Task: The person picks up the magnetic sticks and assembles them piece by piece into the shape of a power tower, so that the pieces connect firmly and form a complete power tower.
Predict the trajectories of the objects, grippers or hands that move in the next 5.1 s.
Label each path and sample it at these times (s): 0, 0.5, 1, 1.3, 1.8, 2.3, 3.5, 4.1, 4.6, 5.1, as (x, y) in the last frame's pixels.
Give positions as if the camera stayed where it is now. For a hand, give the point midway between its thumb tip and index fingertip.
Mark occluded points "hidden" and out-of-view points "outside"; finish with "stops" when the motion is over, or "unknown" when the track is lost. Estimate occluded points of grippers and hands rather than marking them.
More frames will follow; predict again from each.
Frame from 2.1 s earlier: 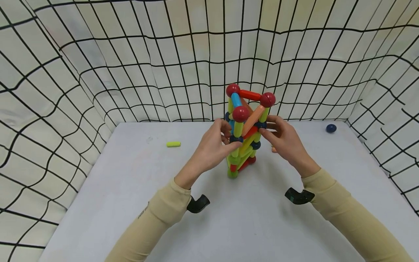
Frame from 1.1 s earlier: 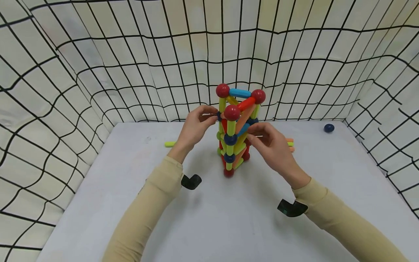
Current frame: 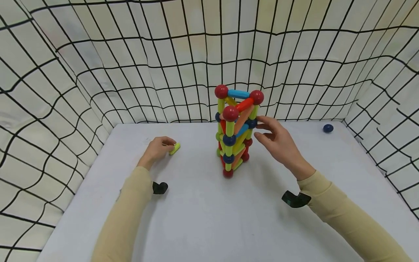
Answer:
short lime-green magnetic stick: (175, 148) (189, 145) (216, 110) (221, 104) (225, 100) (226, 93) stops
long orange magnetic stick: hidden hidden hidden hidden hidden hidden (279, 150) (280, 154) (270, 97) (242, 69)
left hand: (167, 145) (184, 142) (205, 107) (209, 101) (215, 101) (221, 133) (211, 125) unknown

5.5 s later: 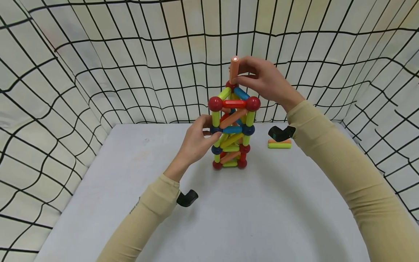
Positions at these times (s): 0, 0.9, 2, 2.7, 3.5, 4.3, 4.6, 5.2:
long lime-green magnetic stick: (280, 146) (280, 146) (280, 146) (279, 150) (273, 115) (250, 76) (248, 76) (249, 72)
right hand: (225, 75) (226, 73) (267, 123) (276, 152) (265, 115) (244, 77) (242, 79) (242, 90)

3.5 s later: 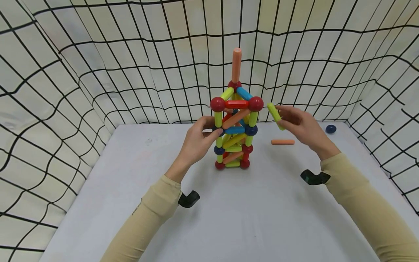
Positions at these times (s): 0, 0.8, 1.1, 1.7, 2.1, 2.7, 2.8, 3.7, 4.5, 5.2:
long lime-green magnetic stick: (276, 116) (252, 77) (250, 77) (251, 73) stops
long orange magnetic stick: (283, 142) (283, 142) (283, 142) (283, 142) (283, 142) (283, 142) (283, 142) (275, 119) (246, 85) (241, 84)
right hand: (268, 115) (247, 77) (244, 79) (244, 90) (253, 94) (270, 117) (273, 127) (266, 117) (242, 89) (237, 89)

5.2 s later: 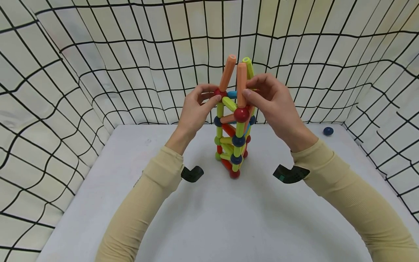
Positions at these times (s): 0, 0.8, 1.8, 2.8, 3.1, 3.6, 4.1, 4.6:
magnetic stick-and-ball tower: (234, 131) (227, 132) stops
dark blue magnetic ball: (328, 131) (328, 131) (328, 131) (301, 112) (288, 92) (249, 58) (226, 60) (223, 61)
left hand: (211, 94) (207, 100) (204, 113) (201, 108) stops
right hand: (238, 90) (295, 109) (324, 130) (293, 110) (280, 91) (248, 56) (223, 55) (219, 57)

